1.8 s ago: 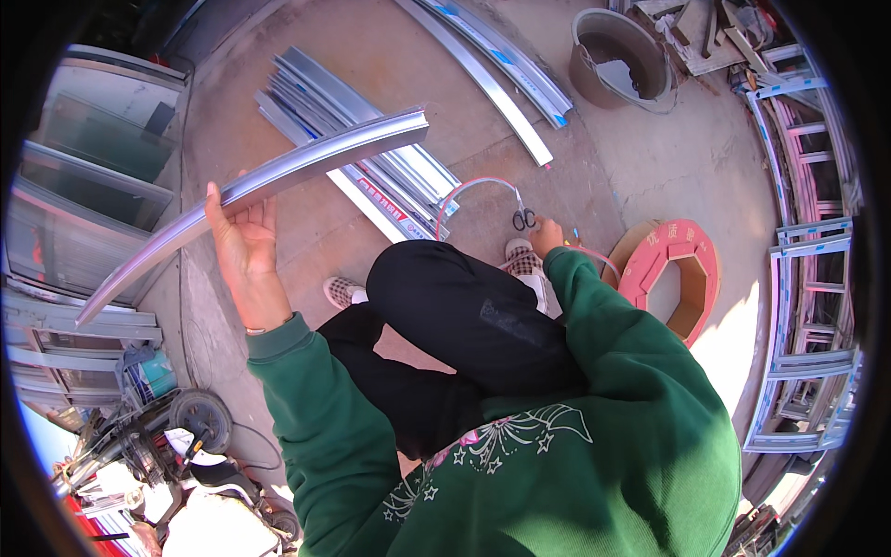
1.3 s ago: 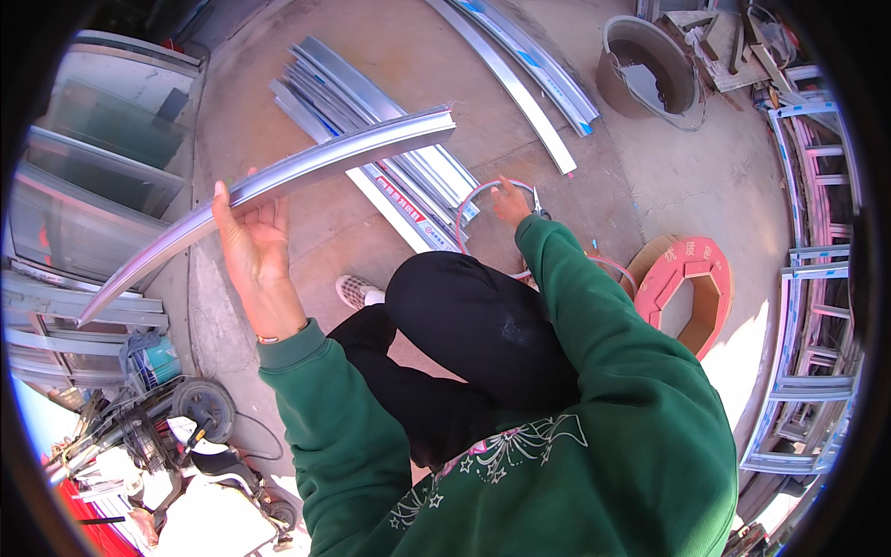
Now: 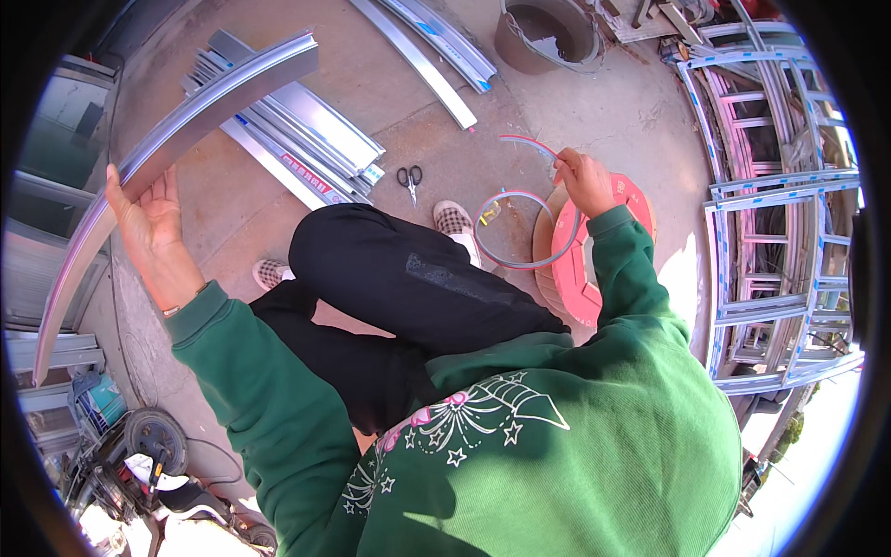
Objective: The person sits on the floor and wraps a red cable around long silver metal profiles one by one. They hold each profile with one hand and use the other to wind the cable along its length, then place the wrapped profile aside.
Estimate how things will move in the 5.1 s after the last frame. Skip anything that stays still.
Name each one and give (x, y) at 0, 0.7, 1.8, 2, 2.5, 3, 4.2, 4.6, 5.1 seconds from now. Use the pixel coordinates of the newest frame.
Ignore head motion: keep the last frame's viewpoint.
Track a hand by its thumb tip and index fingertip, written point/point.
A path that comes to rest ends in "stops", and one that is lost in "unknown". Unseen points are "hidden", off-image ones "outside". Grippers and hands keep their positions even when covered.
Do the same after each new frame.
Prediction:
plain silver aluminum profile: (146, 160) (153, 139) (137, 180) (131, 191) (127, 200) (125, 209) (119, 214) stops
red and gray sealing strip: (557, 157) (814, 318) (502, 128) (415, 185) (277, 237) (254, 259) (251, 282) (220, 318) (203, 316)
left hand: (113, 164)/(134, 158) (155, 152)/(134, 132) (106, 171)/(116, 167) (100, 177)/(111, 177) (99, 173)/(105, 177) (99, 182)/(102, 186) (80, 197)/(105, 199) (77, 202)/(101, 203) (79, 200)/(100, 204)
right hand: (558, 162)/(560, 163) (824, 316)/(826, 321) (442, 158)/(431, 175) (398, 178)/(386, 186) (358, 225)/(340, 222) (347, 233)/(333, 221) (369, 233)/(379, 232) (375, 245)/(382, 251) (359, 240)/(363, 250)

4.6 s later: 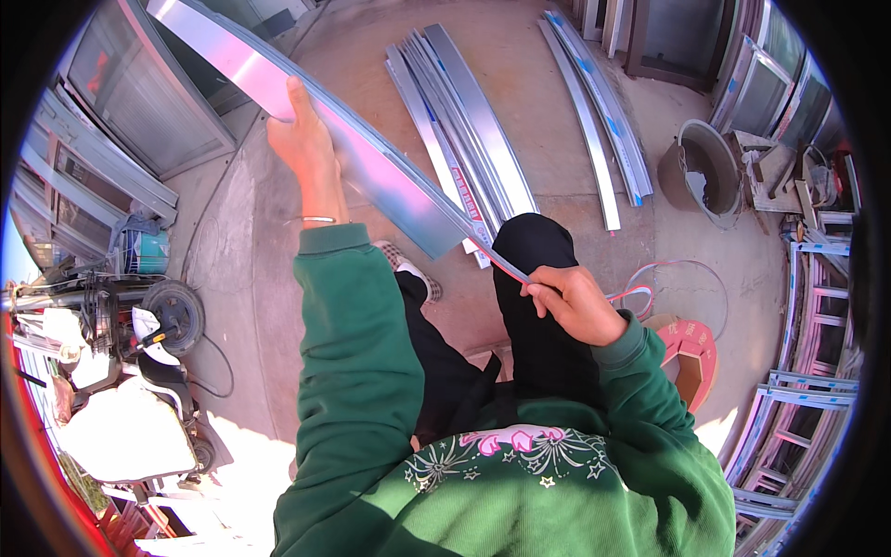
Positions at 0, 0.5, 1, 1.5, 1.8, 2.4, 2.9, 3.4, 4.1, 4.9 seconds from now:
plain silver aluminum profile: (320, 118) (318, 117) (310, 117) (305, 121) (301, 123) (304, 120) (276, 107) (271, 107) (278, 83) (287, 75)
red and gray sealing strip: (511, 270) (503, 261) (486, 236) (478, 228) (492, 235) (481, 225) (497, 221) (510, 213) (509, 193) (522, 193)
left hand: (293, 77)/(308, 97) (295, 77)/(306, 98) (280, 83)/(292, 95) (276, 87)/(290, 102) (274, 89)/(288, 104) (280, 89)/(291, 113) (283, 93)/(291, 118) (284, 90)/(291, 117) (309, 76)/(309, 108) (323, 68)/(321, 101)
right hand: (532, 287)/(531, 294) (522, 276)/(518, 285) (497, 246)/(488, 253) (486, 238)/(475, 246) (509, 246)/(500, 256) (489, 233)/(479, 241) (507, 232)/(498, 239) (521, 227)/(513, 233) (505, 201)/(495, 208) (514, 198)/(506, 205)

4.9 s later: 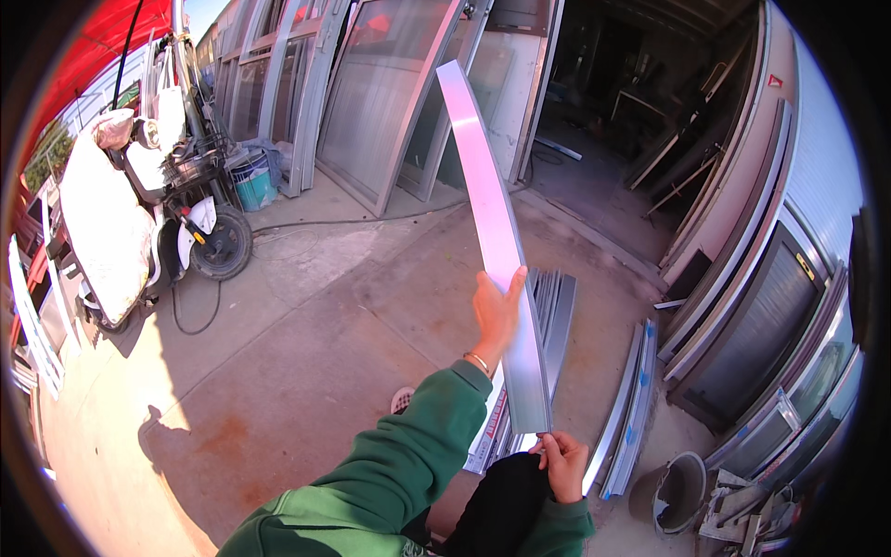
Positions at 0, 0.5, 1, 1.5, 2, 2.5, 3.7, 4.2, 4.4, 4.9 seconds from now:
plain silver aluminum profile: (501, 248) (501, 247) (486, 272) (507, 277) (511, 291) (513, 303) (513, 314) (518, 322) (517, 322) (532, 312)
black-handled scissors: hidden hidden (556, 472) (509, 489) (497, 500) (525, 489) (591, 448) (588, 454) (568, 474) (524, 504)
red and gray sealing strip: (547, 439) (547, 434) (579, 435) (605, 524) stops
left hand: (524, 270)/(498, 282) (526, 271)/(502, 283) (510, 261)/(500, 263) (519, 273)/(515, 277) (514, 273)/(511, 280) (536, 295)/(522, 296) (542, 312)/(528, 311) (546, 317)/(532, 321) (548, 320)/(534, 321) (565, 353)/(549, 348)
right hand: (547, 437)/(538, 438) (549, 434)/(540, 438) (588, 427)/(594, 421) (521, 493)/(523, 490) (508, 499)/(510, 496) (519, 495)/(517, 494) (582, 445)/(586, 451) (578, 452)/(587, 461) (557, 475)/(561, 484) (555, 482)/(562, 481)

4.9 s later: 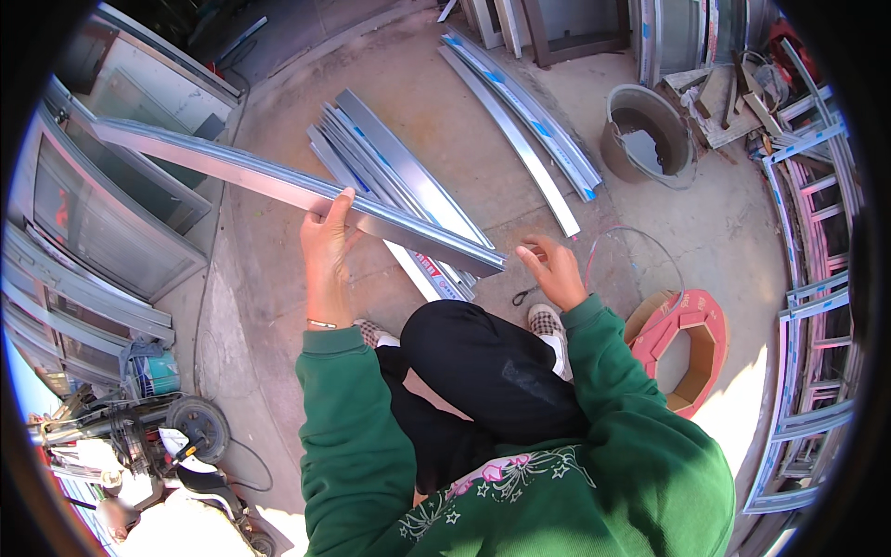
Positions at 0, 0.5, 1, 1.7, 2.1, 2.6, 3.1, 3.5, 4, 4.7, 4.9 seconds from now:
plain silver aluminum profile: (303, 191) (432, 120) (483, 142) stops
silver aluminum profile with blue-printed film: (517, 136) (517, 136) (510, 127) (506, 127) (473, 142) (351, 196) (327, 198) (284, 233) (275, 239) (270, 253) (266, 256)
red and gray sealing strip: (613, 230) (613, 230) (613, 230) (613, 230) (613, 230) (606, 230) (576, 254) (588, 210) (482, 281) (411, 342) (400, 344)
left hand: (349, 189)/(343, 197) (421, 190)/(384, 175) (406, 191)/(381, 178) (413, 193)/(394, 178) (463, 197)/(431, 191) (326, 172)/(323, 173) (285, 178)/(290, 178) (230, 226)/(256, 211) (225, 230)/(252, 216) (215, 236)/(242, 224) (214, 240)/(241, 229)
right hand: (518, 260)/(527, 246) (486, 239)/(486, 238) (520, 191)/(531, 189) (537, 201)/(538, 208) (521, 268)/(532, 251) (601, 232)/(598, 225) (569, 274)/(568, 271) (600, 198)/(578, 189) (499, 298)/(483, 285) (454, 349)/(438, 332) (444, 349)/(430, 330)

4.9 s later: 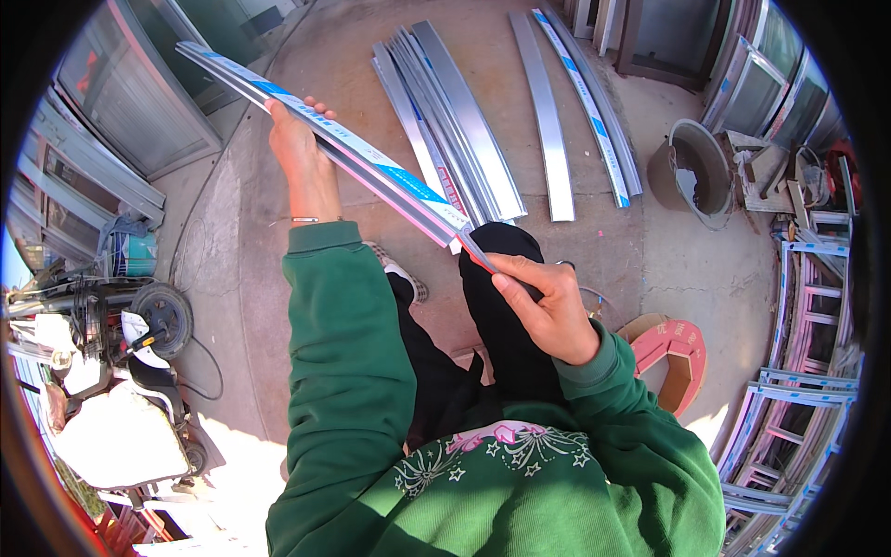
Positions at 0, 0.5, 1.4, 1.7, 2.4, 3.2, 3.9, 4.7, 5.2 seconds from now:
silver aluminum profile with blue-printed film: (323, 134) (321, 138) (304, 145) (309, 141) (292, 121) (298, 99) (287, 123) (301, 122) (303, 122)
red and gray sealing strip: (477, 255) (469, 256) (475, 259) (458, 251) (494, 267) (494, 267) (544, 268) (561, 292) (515, 353)
left hand: (265, 103)/(298, 102) (264, 103)/(296, 103) (244, 116)/(276, 115) (248, 111)/(278, 110) (236, 101)/(268, 87) (294, 74)/(291, 63) (250, 108)/(275, 101) (271, 106)/(296, 100) (271, 108)/(298, 100)
right hand: (499, 281)/(489, 257) (500, 272)/(487, 256) (509, 268)/(503, 280) (489, 256)/(485, 268) (430, 179)/(420, 188) (409, 223)/(418, 189) (626, 321)/(619, 301) (697, 426)/(698, 431) (696, 327)/(678, 328)

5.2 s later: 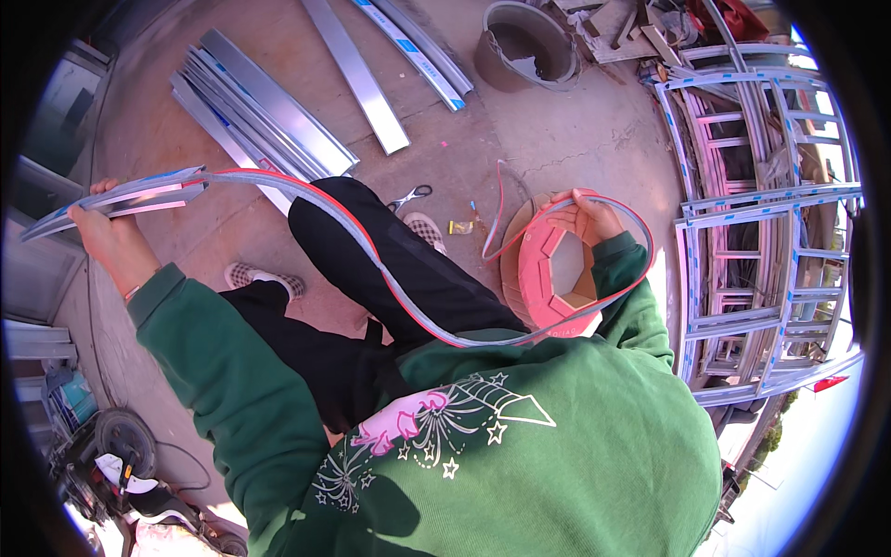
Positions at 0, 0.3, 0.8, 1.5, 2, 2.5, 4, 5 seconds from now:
silver aluminum profile with blue-printed film: (104, 202) (106, 200) (100, 199) (109, 210) (111, 209) (111, 199) (105, 192) (69, 191)
red and gray sealing strip: (404, 299) (431, 201) (448, 169) (426, 203) (433, 211) (403, 214) (313, 183) (296, 158)
left hand: (75, 208)/(93, 185) (75, 210)/(91, 187) (78, 205)/(94, 185) (76, 212)/(90, 198) (82, 201)/(91, 195) (88, 199)/(100, 188) (72, 193)/(94, 179) (81, 164)/(70, 164)
right hand: (582, 191)/(563, 199) (545, 342)/(548, 349) (611, 374)/(609, 378) (462, 233)/(455, 226) (459, 226)/(463, 234) (595, 376)/(599, 381) (329, 198)/(322, 178) (169, 190)/(183, 161)

